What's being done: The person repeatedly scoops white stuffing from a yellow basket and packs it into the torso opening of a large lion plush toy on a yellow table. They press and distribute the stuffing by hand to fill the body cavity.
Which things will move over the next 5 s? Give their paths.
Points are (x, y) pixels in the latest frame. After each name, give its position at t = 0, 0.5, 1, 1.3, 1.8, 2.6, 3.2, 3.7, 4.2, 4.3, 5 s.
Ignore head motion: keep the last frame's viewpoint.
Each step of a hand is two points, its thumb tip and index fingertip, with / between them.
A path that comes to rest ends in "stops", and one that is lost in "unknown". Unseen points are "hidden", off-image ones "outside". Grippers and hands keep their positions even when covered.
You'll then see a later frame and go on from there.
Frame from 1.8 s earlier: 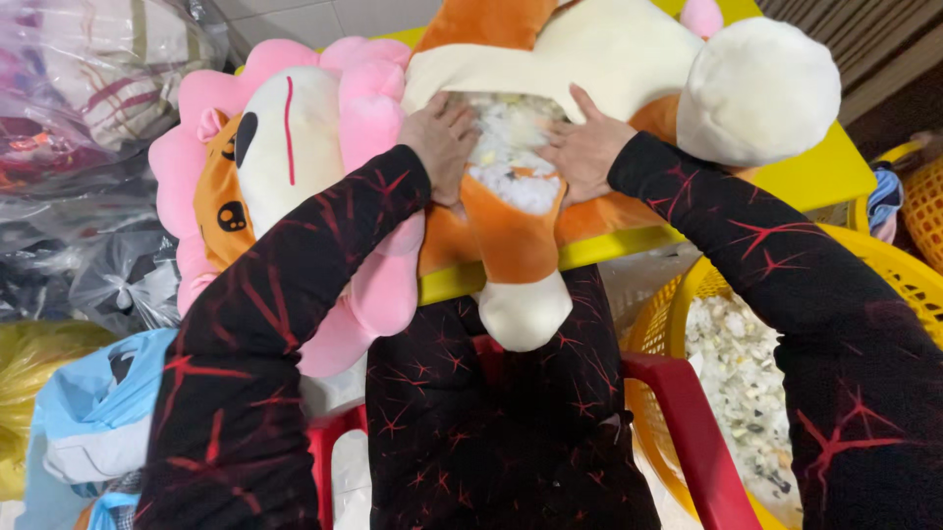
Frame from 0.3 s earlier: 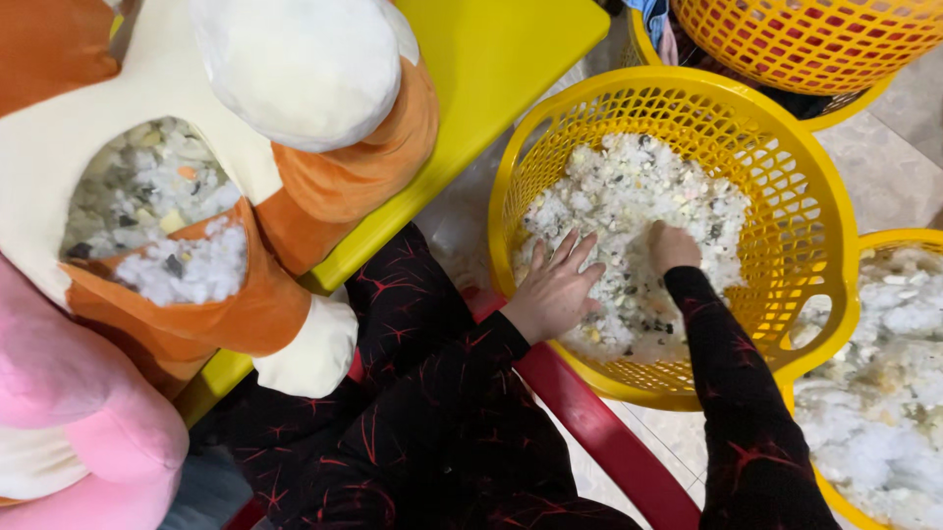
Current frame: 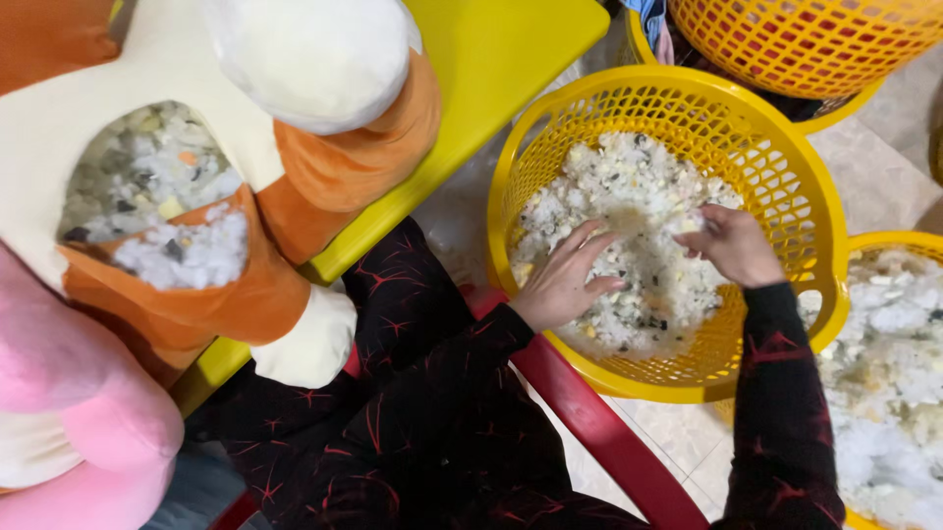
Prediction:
lion plush toy: (152, 169) (152, 169) (135, 172) (154, 184) (154, 184) (154, 184) (139, 162) (138, 154) (147, 171) (146, 185) (146, 185)
handful of white stuffing: (648, 243) (400, 224) hidden hidden hidden hidden hidden hidden hidden hidden hidden
handful of white stuffing: hidden hidden hidden hidden hidden (586, 216) (57, 148) (147, 142) hidden hidden hidden
left hand: (616, 286)/(609, 234) (375, 243)/(382, 210) (94, 205)/(68, 174) (391, 247)/(394, 215) (627, 270)/(647, 242) (579, 245)/(577, 204) (87, 173)/(72, 125) (190, 202)/(203, 169) (128, 186)/(133, 186) (157, 200)/(154, 217) (607, 307)/(610, 281)
right hand: (681, 241)/(689, 232) (410, 264)/(402, 200) (164, 186)/(102, 142) (439, 241)/(407, 191) (646, 232)/(655, 210) (601, 227)/(599, 203) (92, 130)/(36, 117) (215, 162)/(140, 76) (501, 274)/(485, 226) (606, 250)/(607, 208) (625, 271)/(623, 264)

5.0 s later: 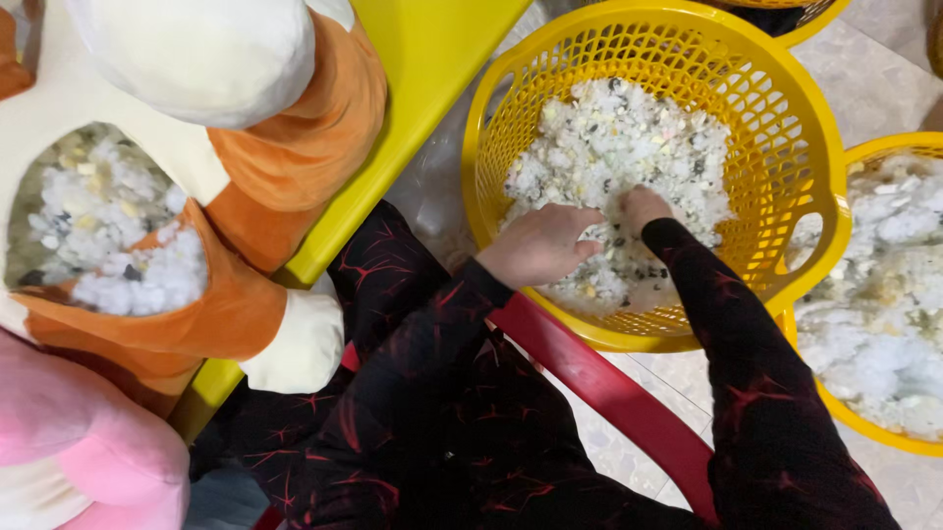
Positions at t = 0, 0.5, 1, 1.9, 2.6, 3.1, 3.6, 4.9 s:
lion plush toy: (96, 199) (96, 199) (96, 199) (105, 158) (68, 177) (144, 179) (84, 185) (120, 168)
handful of white stuffing: hidden (648, 190) (396, 199) (129, 174) hidden hidden hidden hidden
left hand: (599, 248)/(600, 220) (622, 189)/(610, 164) (381, 225)/(404, 199) (197, 216)/(172, 182) (88, 268)/(89, 238) (188, 294)/(150, 253) (72, 230)/(80, 221) (146, 205)/(149, 201)
right hand: (622, 210)/(619, 203) (667, 177)/(666, 168) (435, 237)/(412, 203) (153, 197)/(157, 177) (228, 225)/(153, 154) (289, 207)/(296, 137) (202, 151)/(154, 147) (199, 193)/(169, 169)

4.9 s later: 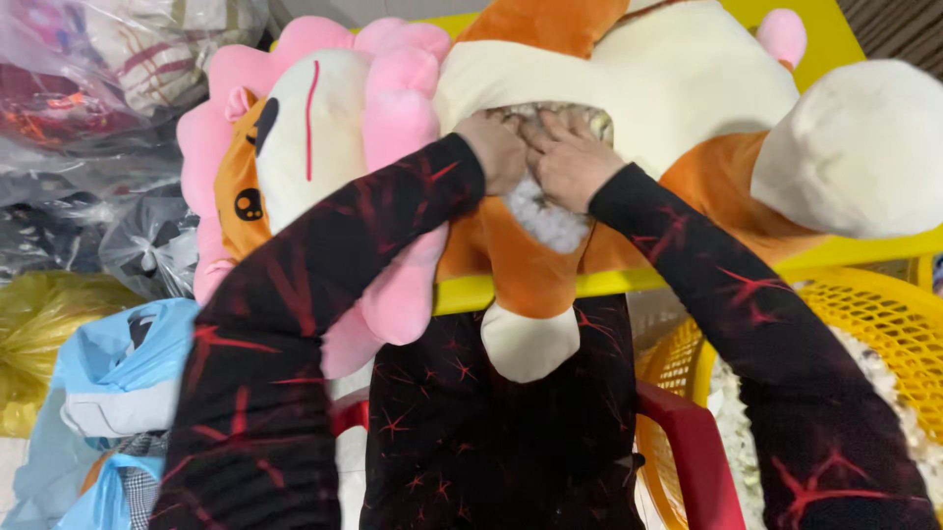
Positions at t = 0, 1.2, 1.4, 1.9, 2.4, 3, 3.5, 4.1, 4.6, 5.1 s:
lion plush toy: (538, 144) (551, 132) (555, 139) (597, 150) stops
handful of white stuffing: hidden hidden hidden hidden hidden (781, 463) (803, 432) (728, 302) hidden hidden
left hand: (511, 171)/(507, 168) (499, 141)/(499, 128) (519, 160)/(523, 152) (660, 242)/(675, 210) (804, 472)/(791, 454) (767, 484)/(798, 435) (793, 428)/(786, 425) (727, 313)/(743, 292) (662, 242)/(694, 212) (809, 496)/(825, 480)
right hand: (546, 188)/(539, 159) (576, 168)/(582, 158) (576, 183)/(575, 171) (771, 375)/(770, 330) (747, 485)/(751, 476) (779, 476)/(781, 463) (840, 442)/(834, 416) (757, 353)/(795, 300) (754, 363)/(754, 306) (743, 497)/(750, 454)

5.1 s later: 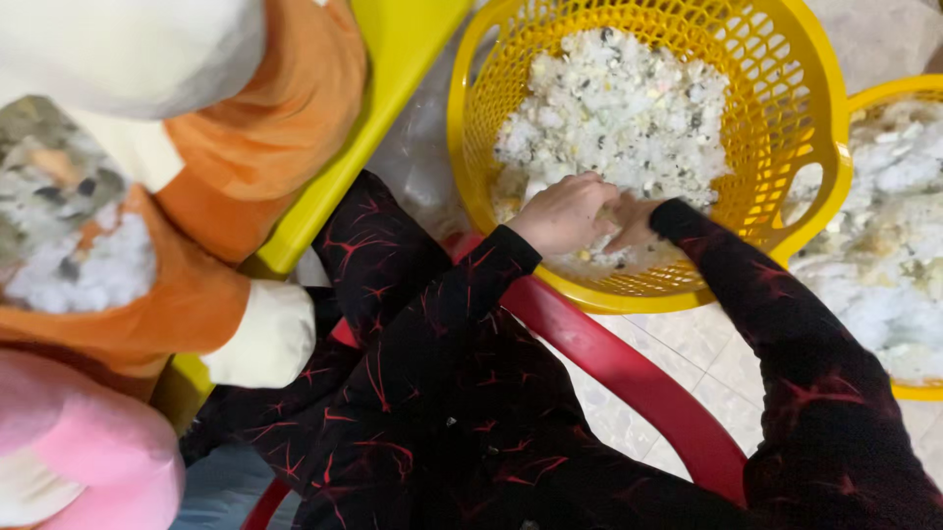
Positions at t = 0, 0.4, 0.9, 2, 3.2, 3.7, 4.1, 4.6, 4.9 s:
lion plush toy: (59, 184) (59, 184) (59, 184) (59, 184) (41, 142) (26, 170) (67, 109) (5, 173) (204, 209)
handful of white stuffing: hidden (596, 214) (623, 165) outside outside outside (36, 84) hidden hidden
left hand: (607, 230)/(614, 204) (589, 214)/(586, 190) (638, 177)/(627, 134) outside (9, 174)/(8, 161) (79, 189)/(50, 142) (102, 167)/(89, 140) (11, 230)/outside (416, 284)/(411, 249)
right hand: (612, 240)/(601, 199) (627, 218)/(611, 205) (639, 191)/(643, 110) (55, 162)/outside (33, 33)/outside (70, 185)/outside (135, 134)/(151, 128) (149, 209)/(78, 194) (581, 187)/(563, 157)

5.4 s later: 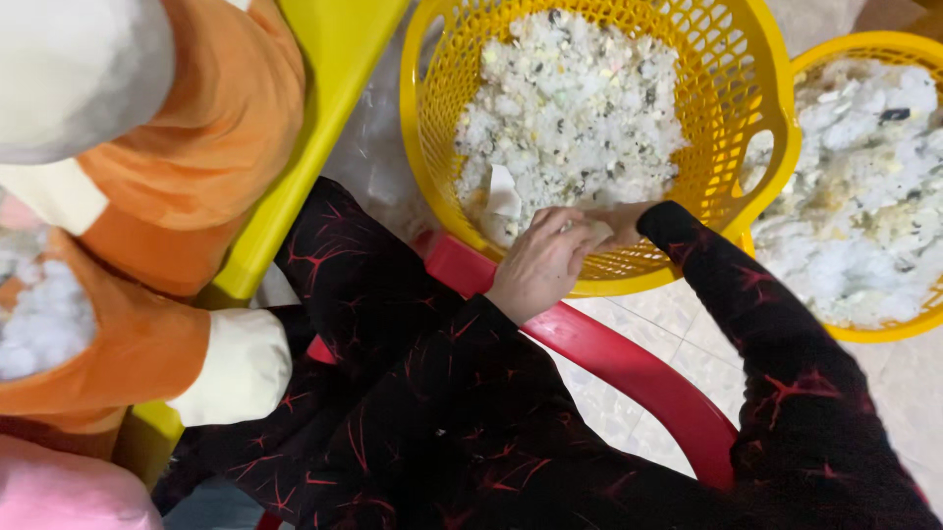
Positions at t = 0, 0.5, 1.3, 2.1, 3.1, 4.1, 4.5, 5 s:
lion plush toy: (66, 258) (66, 258) (66, 258) outside outside outside outside outside
handful of white stuffing: hidden (586, 224) (559, 182) outside outside outside outside hidden
left hand: (589, 246)/(600, 235) (576, 250)/(577, 233) (545, 222)/(509, 153) outside outside outside outside outside
right hand: (599, 256)/(577, 224) (590, 239)/(588, 235) (596, 161)/(587, 152) outside outside outside (42, 163)/(1, 140) outside

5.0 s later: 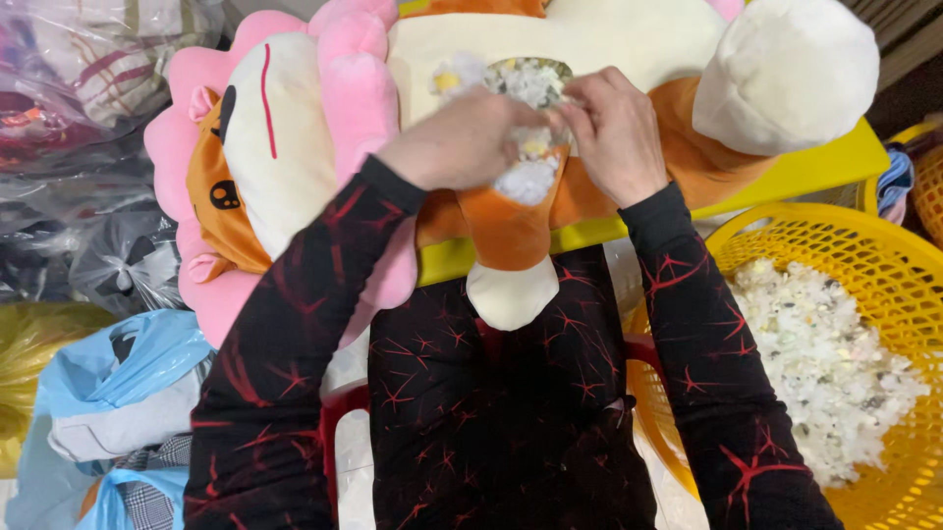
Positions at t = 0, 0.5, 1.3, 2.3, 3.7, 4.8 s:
lion plush toy: (516, 106) (505, 112) (484, 106) (485, 124) (493, 109) (486, 127)
left hand: (500, 145)/(541, 127) (467, 134)/(466, 136) (462, 101)/(432, 64) (515, 173)/(493, 112) (427, 51)/outside (487, 134)/(487, 133)
right hand: (563, 109)/(567, 92) (513, 150)/(522, 138) (470, 112)/outside (525, 178)/(513, 130) (543, 61)/outside (511, 126)/(518, 125)

